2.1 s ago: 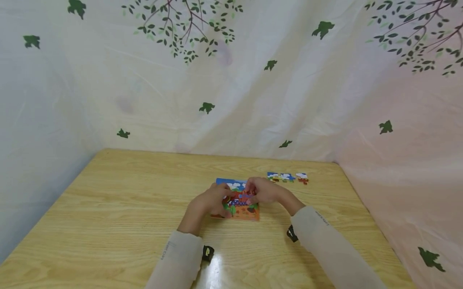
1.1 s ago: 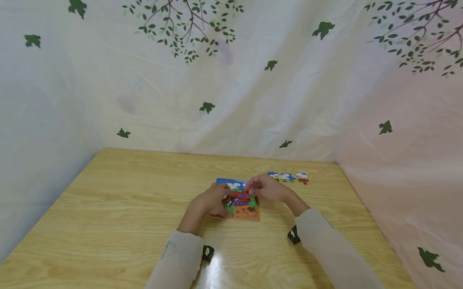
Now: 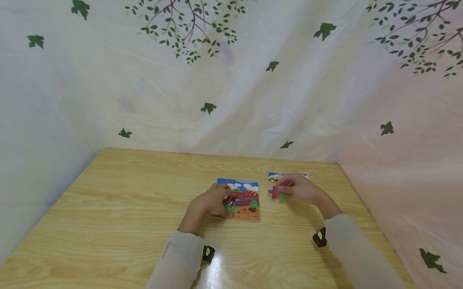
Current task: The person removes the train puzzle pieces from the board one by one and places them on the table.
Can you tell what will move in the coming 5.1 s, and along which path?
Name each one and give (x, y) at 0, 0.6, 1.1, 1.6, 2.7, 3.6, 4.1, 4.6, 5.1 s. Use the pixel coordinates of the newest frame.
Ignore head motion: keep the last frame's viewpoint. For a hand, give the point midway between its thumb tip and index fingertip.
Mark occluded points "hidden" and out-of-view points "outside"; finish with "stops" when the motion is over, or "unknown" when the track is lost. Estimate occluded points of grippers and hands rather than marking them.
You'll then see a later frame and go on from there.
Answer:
red puzzle piece with green edge: (277, 193) (311, 193) stops
right hand: (278, 188) (311, 187) (311, 187) (307, 183) (247, 191) (238, 197) stops

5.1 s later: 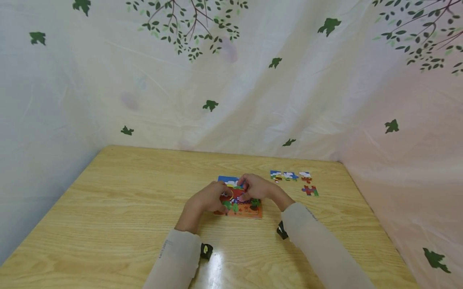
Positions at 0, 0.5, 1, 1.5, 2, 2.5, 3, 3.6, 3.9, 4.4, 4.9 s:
red puzzle piece with blue wheel: (238, 194) (238, 194) (239, 191) (245, 187) (259, 185) (278, 186) (296, 189) stops
right hand: (240, 192) (241, 191) (243, 187) (247, 180) (262, 176) (280, 178) (296, 180) (295, 181) (295, 181) (284, 179) (260, 186)

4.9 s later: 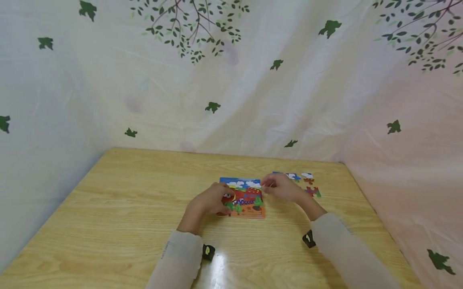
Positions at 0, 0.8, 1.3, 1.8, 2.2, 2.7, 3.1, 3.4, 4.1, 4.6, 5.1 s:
left hand: (235, 204) (228, 201) (223, 195) stops
right hand: (262, 187) (248, 198) (247, 197) (235, 191) (231, 191) (230, 193) (230, 193) (230, 193) (230, 194) (232, 188) (233, 186)

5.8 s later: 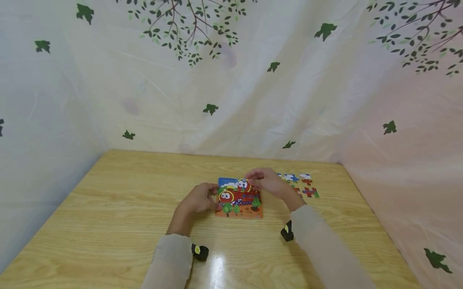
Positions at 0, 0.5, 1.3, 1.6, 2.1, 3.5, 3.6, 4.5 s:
train face puzzle piece: (243, 185) (268, 187) (280, 191) stops
left hand: (221, 197) (222, 197) (221, 196) (221, 197) (222, 197) (239, 213) stops
right hand: (248, 179) (272, 181) (284, 186) (283, 185) (275, 184) (249, 205) stops

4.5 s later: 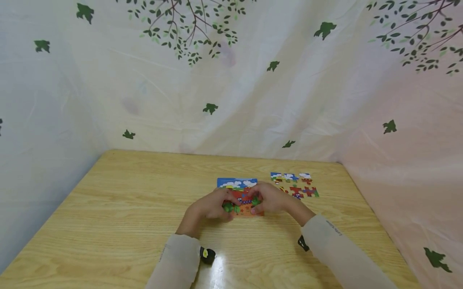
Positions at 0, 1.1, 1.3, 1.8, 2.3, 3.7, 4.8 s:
orange corner puzzle piece with tree and rock: (255, 206) (255, 207) (255, 207) (254, 205) (261, 201) (313, 205) (319, 207)
right hand: (249, 205) (251, 205) (251, 205) (251, 199) (260, 192) (312, 197) (316, 200)

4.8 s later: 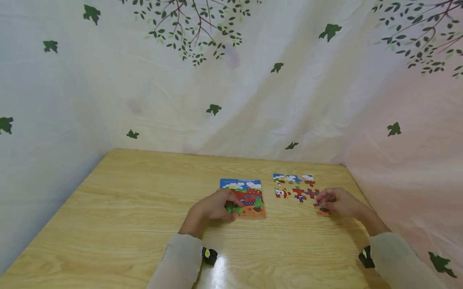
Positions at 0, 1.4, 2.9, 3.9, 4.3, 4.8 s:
orange edge puzzle piece with small tree: (242, 212) (242, 212) (239, 209) (246, 203) (262, 200) (287, 205)
left hand: (240, 213) (236, 211) (230, 209) stops
right hand: (320, 202) (258, 196) (238, 209) (247, 198) (265, 195) (291, 198)

